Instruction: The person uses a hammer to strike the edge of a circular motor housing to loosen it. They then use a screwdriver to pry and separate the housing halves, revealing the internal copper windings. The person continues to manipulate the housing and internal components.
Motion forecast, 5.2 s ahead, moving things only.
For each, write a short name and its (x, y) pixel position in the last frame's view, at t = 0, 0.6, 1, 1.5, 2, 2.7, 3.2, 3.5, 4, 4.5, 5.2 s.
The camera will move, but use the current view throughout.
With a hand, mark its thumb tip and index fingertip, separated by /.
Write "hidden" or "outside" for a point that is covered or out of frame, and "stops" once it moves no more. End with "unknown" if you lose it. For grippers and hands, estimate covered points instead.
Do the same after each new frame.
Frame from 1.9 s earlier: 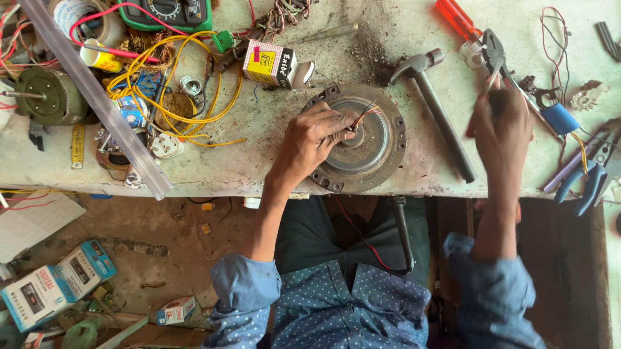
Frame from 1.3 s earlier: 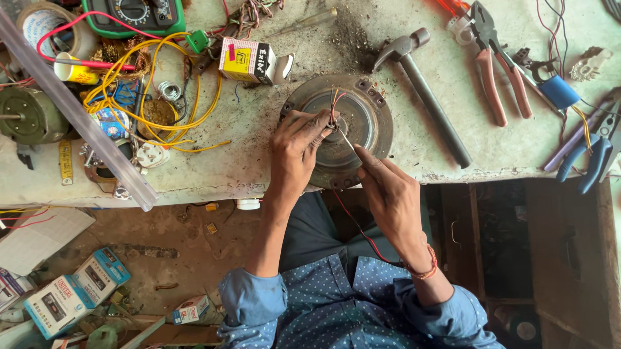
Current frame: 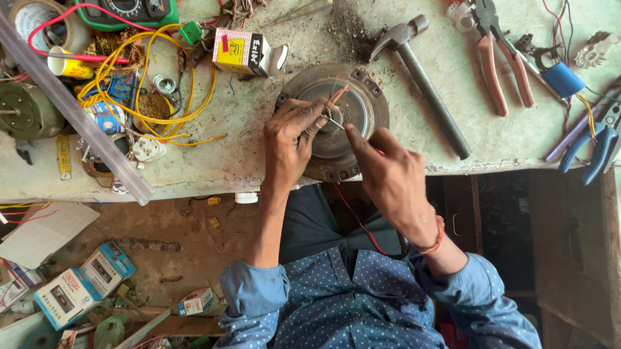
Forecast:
small red-handled screwdriver: (343, 128) (353, 127) (449, 78) (465, 108) stops
round grey motor cover: (332, 122) (333, 123) (333, 121) (334, 115) outside (476, 46) stops
gold metal ring: hidden hidden hidden hidden (328, 120) (332, 118) (298, 68) (290, 20) (327, 25) (315, 30) (315, 30)
left hand: (326, 117)/(329, 98) (325, 94)/(333, 103) (295, 98)/(285, 83) (333, 96)/(311, 64) (317, 45)/outside (347, 170)/(309, 96) (313, 127)/(279, 66) (322, 65)/(290, 70) (351, 74)/(311, 46) (321, 137)/(319, 128) (322, 157)/(316, 148)
right hand: (358, 146)/(349, 124) (374, 144)/(366, 123) (451, 90)/(457, 72) (379, 115)/(385, 92) (541, 39)/(569, 13) (502, 107)/(511, 83) (476, 129)/(497, 103) (411, 143)/(416, 119) (392, 148)/(394, 131) (394, 148)/(393, 132) (390, 148)/(390, 134)

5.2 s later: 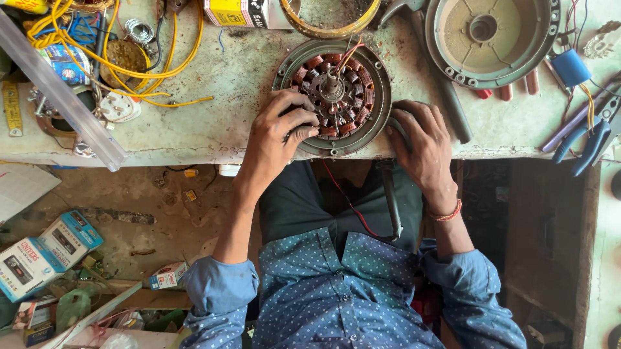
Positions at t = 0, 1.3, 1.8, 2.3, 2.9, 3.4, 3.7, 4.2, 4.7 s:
motor base with copper windings: (332, 98) (342, 90) (344, 89) (352, 85) (344, 91) (347, 90) (347, 87) (350, 90) (351, 90)
left hand: (318, 131)/(313, 120) (334, 147)/(293, 69) (347, 151)/(334, 96) (346, 151)/(334, 83) (307, 110)/(283, 70) (314, 108)/(301, 75) (314, 104)/(305, 70) (296, 108)/(293, 79) (368, 101)/(367, 63)
right hand: (389, 126)/(391, 111) (397, 117)/(399, 102) (399, 117)/(400, 101) (404, 116)/(407, 101) (400, 120)/(403, 109) (402, 121)/(405, 111) (392, 126)/(409, 103) (391, 126)/(402, 94) (395, 125)/(399, 98)

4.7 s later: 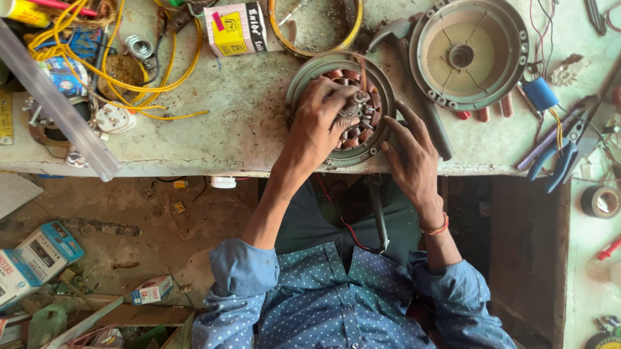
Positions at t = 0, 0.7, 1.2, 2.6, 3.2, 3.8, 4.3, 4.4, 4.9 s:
left hand: (358, 119)/(357, 85) (362, 119)/(333, 88) (358, 118)/(360, 90) (292, 114)/(286, 88) (292, 114)/(287, 89) (328, 93)/(331, 86) (312, 106)/(321, 113) (309, 104)/(316, 107) (308, 110)/(312, 104)

